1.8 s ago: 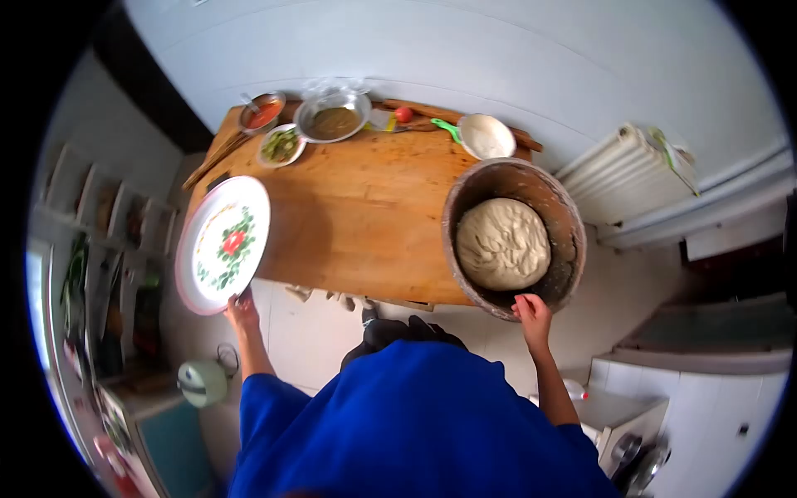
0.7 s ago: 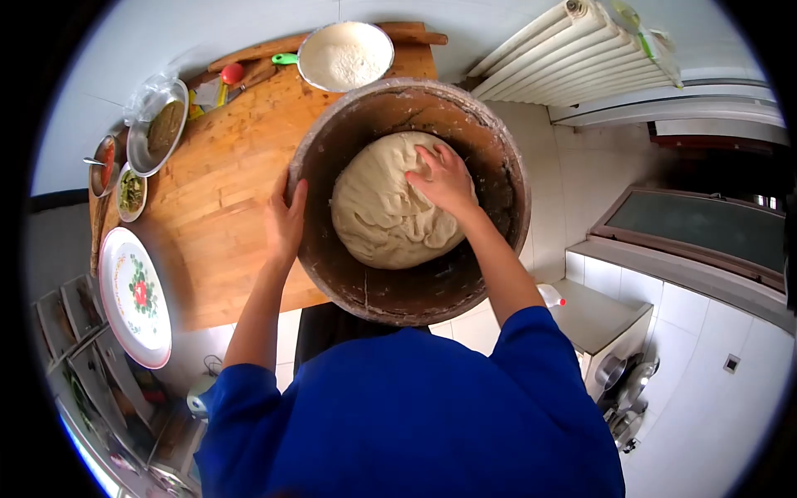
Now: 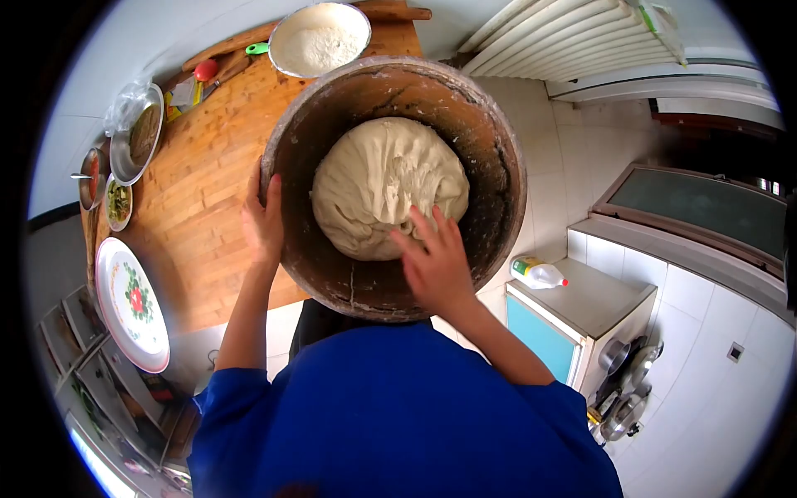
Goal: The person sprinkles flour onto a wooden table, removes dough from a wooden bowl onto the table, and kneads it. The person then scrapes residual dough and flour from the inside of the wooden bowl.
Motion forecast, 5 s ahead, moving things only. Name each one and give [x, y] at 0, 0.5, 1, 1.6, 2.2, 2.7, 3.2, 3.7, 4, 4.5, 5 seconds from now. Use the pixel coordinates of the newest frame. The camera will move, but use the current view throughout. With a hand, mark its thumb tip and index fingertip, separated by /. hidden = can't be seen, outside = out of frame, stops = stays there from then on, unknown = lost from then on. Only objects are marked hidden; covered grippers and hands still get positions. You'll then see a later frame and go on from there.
large brown wooden bowl: [394, 189] [394, 184] [395, 186] [396, 187] [389, 185] [382, 182] [368, 185] [385, 192] stops
left hand: [276, 176]/[262, 158] [275, 175]/[259, 161] [274, 177]/[259, 163] [274, 178]/[259, 163] [271, 178]/[256, 163] [271, 182]/[255, 165] [269, 187]/[251, 171] [240, 282]/[237, 272] [230, 344]/[231, 335] [226, 371]/[229, 364] [204, 321]/[207, 309]
right hand: [410, 253]/[402, 227] [416, 146]/[424, 126] [497, 245]/[445, 216] [605, 457]/[557, 491] [421, 156]/[425, 132] [312, 68]/[306, 38] [321, 31]/[339, 22] [197, 174]/[198, 158] [211, 197]/[211, 186] [197, 259]/[180, 247] [199, 289]/[175, 254]

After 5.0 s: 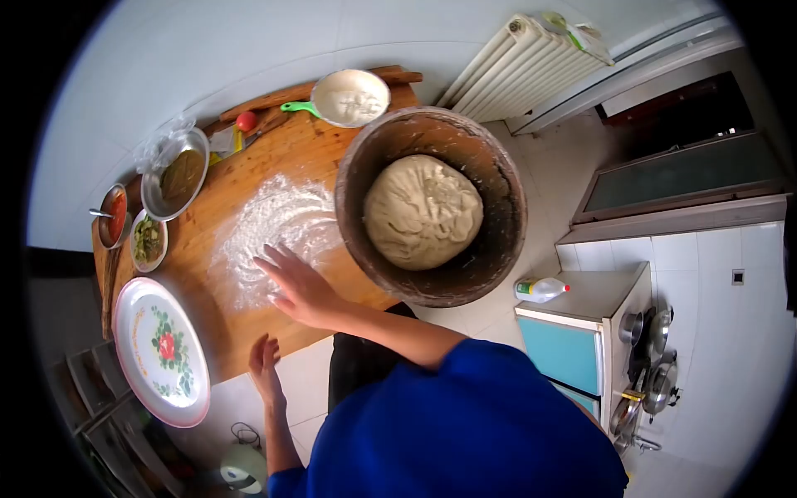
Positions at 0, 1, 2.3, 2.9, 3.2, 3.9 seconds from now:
small metal scraper: [261, 131] [261, 131] [408, 140] [507, 181] [510, 169] [476, 246]
left hand: [268, 343]/[267, 335] [346, 203]/[328, 196] stops
right hand: [279, 294]/[262, 254] [397, 193]/[390, 174] [418, 161]/[414, 130] [513, 197]/[512, 186] [512, 164]/[512, 162] [478, 237]/[478, 241]

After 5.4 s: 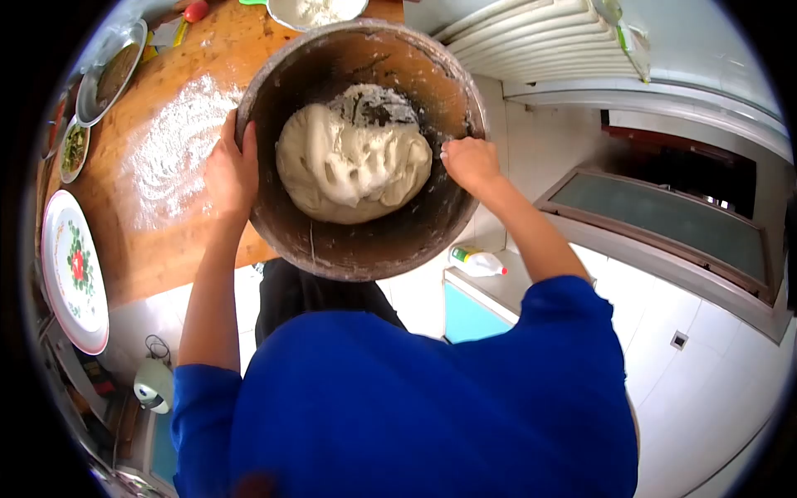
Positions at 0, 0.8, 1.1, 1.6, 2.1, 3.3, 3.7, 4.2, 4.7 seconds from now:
large mass of dough: [354, 162] [354, 162] [354, 162] [354, 162] [354, 162] [354, 162] [346, 172] [365, 177] [353, 192]
small metal scraper: [438, 144] [348, 96] [409, 121] [360, 101] [393, 152] [374, 15] stops
right hand: [458, 156]/[461, 159] [363, 104]/[364, 97] [416, 118]/[420, 117] [377, 103]/[383, 100] [433, 172]/[414, 154] [371, 71]/[360, 80] [271, 145]/[290, 147] [434, 194]/[415, 186] [370, 139]/[383, 167]

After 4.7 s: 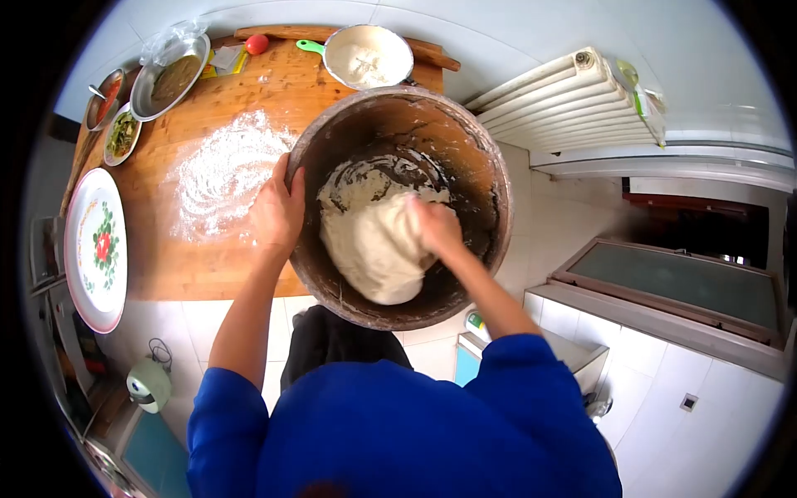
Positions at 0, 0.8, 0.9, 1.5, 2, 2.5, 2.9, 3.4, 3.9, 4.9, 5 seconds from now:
large mass of dough: [384, 247] [380, 253] [379, 249] [381, 241] [381, 241] [381, 241] [373, 250] [409, 238] [391, 221] [400, 193] [403, 203]
large brown wooden bowl: [400, 208] [398, 195] stops
right hand: [405, 200]/[414, 227] [418, 196]/[409, 206] [390, 184]/[389, 205] [365, 79]/[351, 53] [419, 85]/[416, 77] [415, 203]/[415, 196] [351, 229]/[345, 209] [462, 217]/[459, 188] [438, 230]/[408, 237] [444, 217]/[433, 219] [457, 229]/[461, 230]

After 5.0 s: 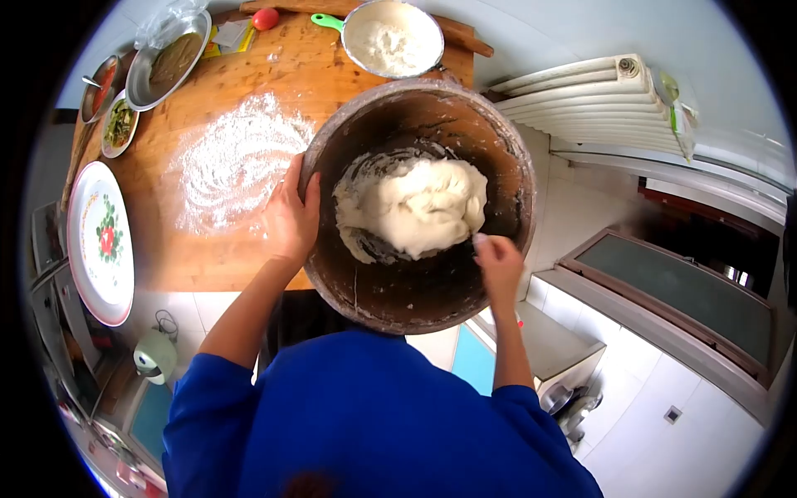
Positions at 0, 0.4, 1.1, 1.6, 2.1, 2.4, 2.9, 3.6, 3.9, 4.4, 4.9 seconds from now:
large mass of dough: [423, 205] [388, 204] [370, 196] [567, 255] [146, 175] [213, 164] [197, 174] [224, 185] [234, 174] stops
small scrap of dough: hidden hidden hidden hidden hidden hidden hidden hidden [243, 141] [445, 197] [392, 45]
left hand: [315, 172]/[300, 153] [315, 174]/[298, 154] [316, 174]/[299, 158] [316, 174]/[299, 156] [199, 282]/[203, 270] [187, 313]/[192, 304] [182, 296]/[189, 287] [191, 307]/[198, 300] [194, 289]/[202, 280] [286, 231]/[289, 214] [312, 190]/[299, 194]
right hand: [478, 239]/[481, 238] [425, 197]/[421, 188] [407, 188]/[372, 189] [615, 308]/[595, 255] [102, 195]/[155, 97] [206, 205]/[206, 164] [192, 235]/[186, 195] [229, 190]/[227, 147] [215, 121]/[212, 87] [443, 202]/[441, 184] [386, 60]/[390, 43]

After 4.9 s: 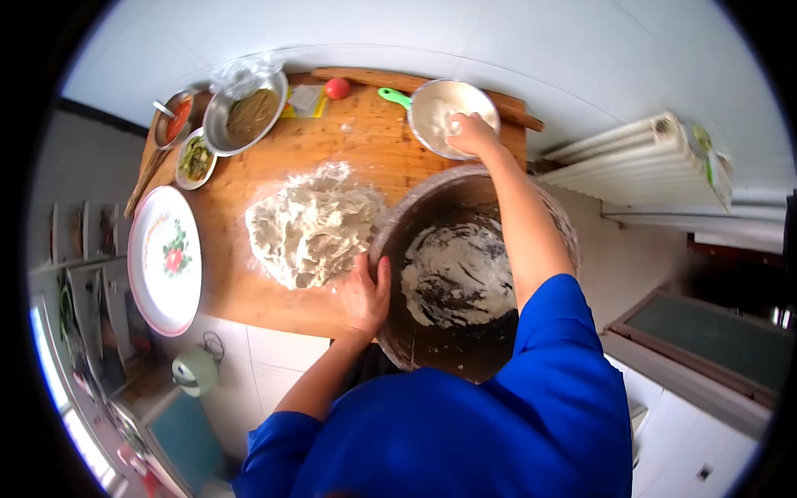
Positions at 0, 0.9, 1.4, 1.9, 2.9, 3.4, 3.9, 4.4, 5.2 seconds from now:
small scrap of dough: [453, 126] [470, 240] [434, 263] [484, 214] [541, 226] [541, 222] [541, 231] [551, 244] [533, 306]
right hand: [448, 141]/[451, 123] [464, 251]/[467, 230] [432, 268]/[433, 253] [480, 218]/[477, 213] [547, 247]/[546, 241] [548, 245]/[548, 238] [544, 244]/[547, 239] [556, 251]/[556, 248] [546, 297]/[547, 295]

